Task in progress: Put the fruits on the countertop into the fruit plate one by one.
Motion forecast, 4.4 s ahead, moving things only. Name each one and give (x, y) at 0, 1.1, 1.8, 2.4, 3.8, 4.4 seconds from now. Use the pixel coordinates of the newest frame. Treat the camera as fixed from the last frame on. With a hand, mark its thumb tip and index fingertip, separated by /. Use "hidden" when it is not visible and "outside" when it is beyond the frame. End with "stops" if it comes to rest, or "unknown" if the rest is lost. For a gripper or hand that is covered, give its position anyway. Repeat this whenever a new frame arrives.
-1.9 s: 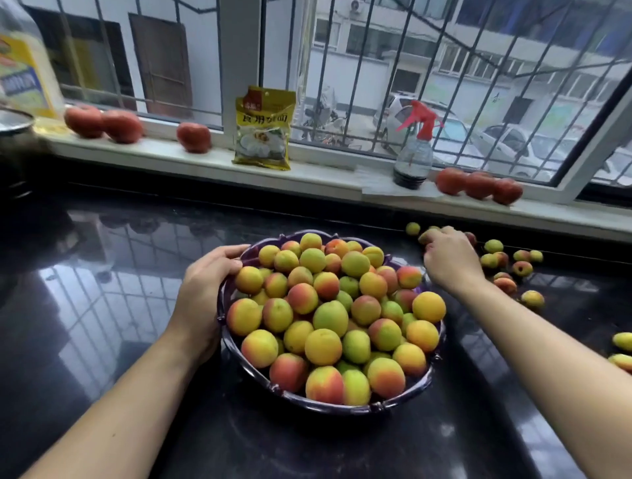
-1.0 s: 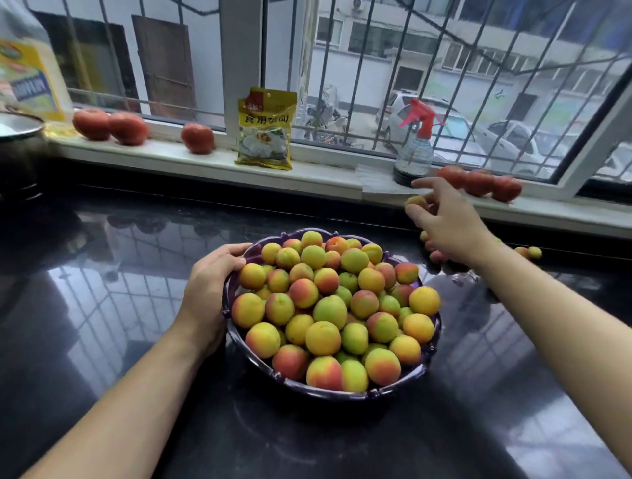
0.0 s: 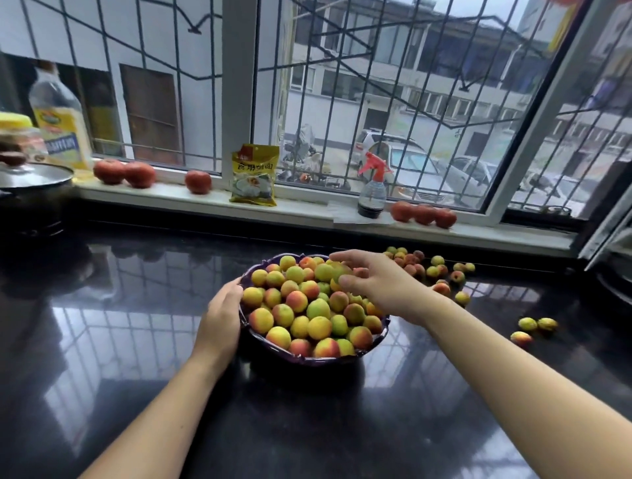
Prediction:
small green peach: (339, 273) (421, 277) stops
small green-red peach: hidden hidden hidden (367, 272) (390, 272) (390, 272)
yellow-green blushed peach: (441, 289) (441, 289) (441, 289) (441, 289) (443, 286) (425, 300)
left hand: (237, 286)/(259, 279) (240, 287)/(253, 282) (239, 290)/(256, 293) (241, 290)/(260, 295) (243, 288)/(248, 300) (242, 288)/(252, 297)
right hand: (339, 279)/(327, 258) (410, 290)/(405, 288) (385, 273)/(387, 276) (366, 273)/(367, 262) (431, 294)/(435, 293) (428, 297)/(429, 291)

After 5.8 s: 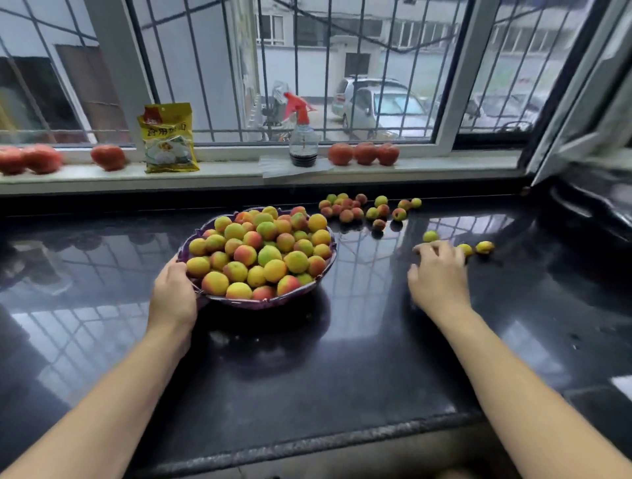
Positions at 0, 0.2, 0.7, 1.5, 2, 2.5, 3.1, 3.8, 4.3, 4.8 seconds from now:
purple fruit bowl: (257, 258) (274, 254) (276, 255) (281, 256) (279, 256) stops
red and yellow peach: hidden (448, 262) (400, 241) (304, 241) stops
round yellow-green peach: (431, 237) (431, 237) hidden hidden hidden hidden (341, 205) (323, 228) stops
oval yellow-green peach: (464, 250) (464, 250) (464, 250) (464, 250) (464, 250) hidden hidden hidden hidden (419, 233)
left hand: (185, 266)/(209, 252) (200, 257)/(221, 252) (206, 262)/(226, 254) (209, 257)/(223, 249) (209, 257)/(225, 248) (207, 256)/(222, 249) (208, 256)/(221, 248) (206, 256)/(219, 248) (206, 260)/(221, 251) (203, 251)/(219, 236)
right hand: (420, 270)/(421, 259) (431, 272)/(435, 258) (397, 236)/(391, 224) (304, 239)/(301, 233) (310, 220)/(305, 215) (401, 209)/(411, 205) (336, 206)/(331, 200) (344, 174)/(340, 173) (449, 250)/(449, 238) (412, 233)/(419, 218)

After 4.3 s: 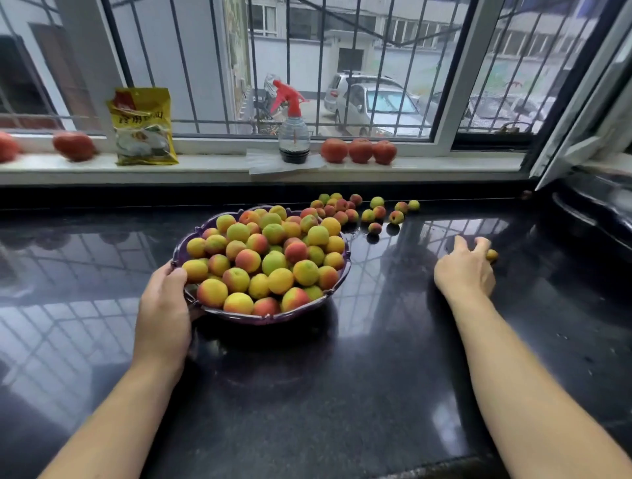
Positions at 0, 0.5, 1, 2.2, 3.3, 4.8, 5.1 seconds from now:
purple fruit bowl: (261, 265) (263, 265) (268, 266) (262, 264) (259, 268) (228, 262) (228, 262)
oval yellow-green peach: hidden (424, 240) (267, 291) (293, 261) stops
left hand: (182, 270)/(200, 259) (177, 261)/(198, 242) (168, 267)/(192, 248) (166, 268)/(189, 251) (164, 262)/(184, 247) (127, 227)/(162, 226) (133, 227)/(170, 222)
right hand: (455, 259)/(455, 246) (416, 240)/(423, 224) (247, 301)/(243, 276) (448, 250)/(464, 239) (246, 274)/(233, 257) (315, 222)/(321, 205) (314, 215)/(317, 208)

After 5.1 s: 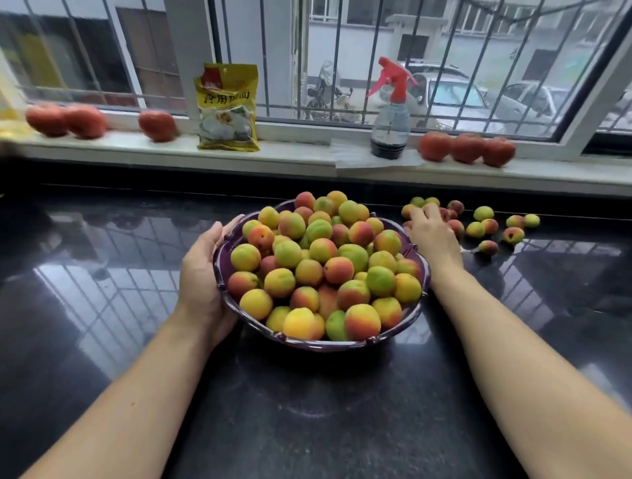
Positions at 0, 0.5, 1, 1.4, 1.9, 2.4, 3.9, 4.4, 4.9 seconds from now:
red and green peach: (409, 227) (361, 191) (327, 304) stops
pink and yellow-green peach: hidden (438, 227) (438, 227) (438, 227) (441, 228) (368, 195) (326, 278) stops
light green blushed peach: hidden (421, 224) (421, 224) (421, 224) (421, 224) (421, 224) hidden (422, 194) (347, 235)
left hand: (222, 225)/(259, 222) (226, 226)/(263, 222) (231, 223)/(272, 220) (239, 221)/(281, 218) (240, 222)/(279, 221) (237, 224)/(274, 223) (237, 226)/(269, 223) stops
right hand: (411, 224)/(413, 215) (361, 202)/(349, 183) (306, 335)/(306, 292) (466, 172)/(458, 168) (432, 234)/(451, 225) (375, 205)/(352, 185) (419, 232)/(420, 215) (414, 196)/(416, 182) (339, 233)/(334, 225)

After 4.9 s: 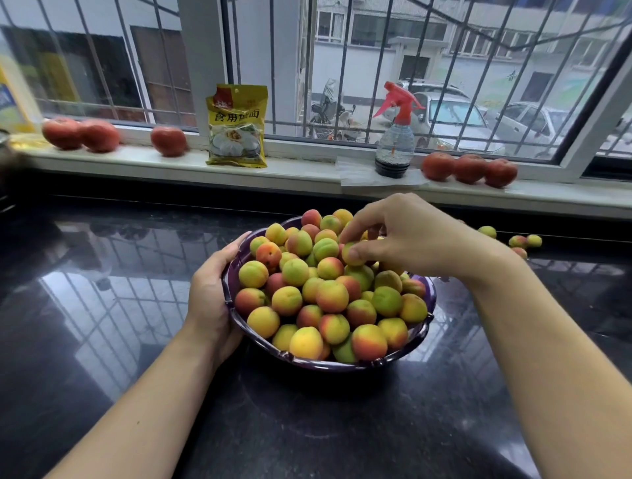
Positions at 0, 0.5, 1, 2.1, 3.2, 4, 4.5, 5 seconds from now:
yellowish blushed peach: hidden (458, 245) hidden (370, 273) stops
green peach with red patch: (436, 240) (436, 240) (436, 240) hidden (442, 207) (348, 231) stops
right hand: (345, 253)/(340, 244) (458, 198)/(447, 194) (431, 245)/(442, 237) (355, 282)/(364, 261) (428, 214)/(433, 201) (350, 228)/(341, 218) (429, 199)/(423, 200) (485, 266)/(493, 255)

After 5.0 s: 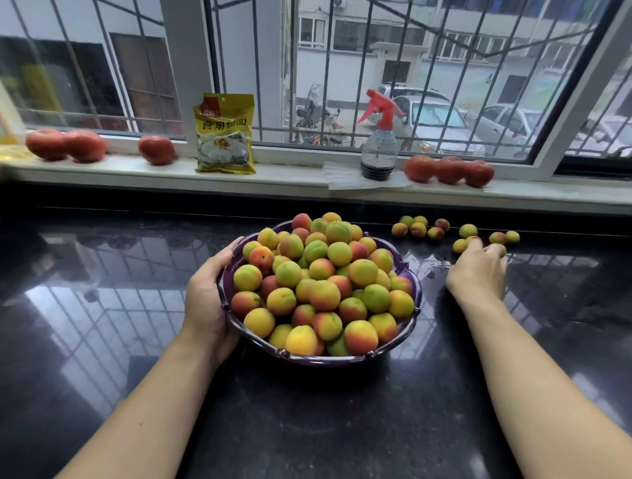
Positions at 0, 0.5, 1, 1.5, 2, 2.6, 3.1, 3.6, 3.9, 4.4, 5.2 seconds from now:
dark red and green peach: hidden (308, 233) (316, 243) (318, 250) (318, 250) (318, 250) (318, 250) (318, 250) (318, 250) (318, 250) hidden
small orange-yellow peach: (399, 230) (399, 230) (399, 230) (399, 230) (403, 234) (380, 223) (371, 241) (371, 242) (371, 242) (371, 242) hidden
small yellow peach: (460, 246) (460, 246) (460, 246) (460, 246) (460, 246) (460, 246) (460, 246) (460, 246) (458, 244) (454, 241) (308, 262)
right hand: (468, 262)/(475, 251) (300, 239)/(300, 222) (289, 249)/(286, 249) (423, 251)/(419, 228) (403, 238)/(407, 229) (373, 228)/(369, 217) (364, 238)/(363, 236) (475, 255)/(469, 241) (456, 254)/(455, 234) (448, 239)/(460, 232) (298, 267)/(295, 251)

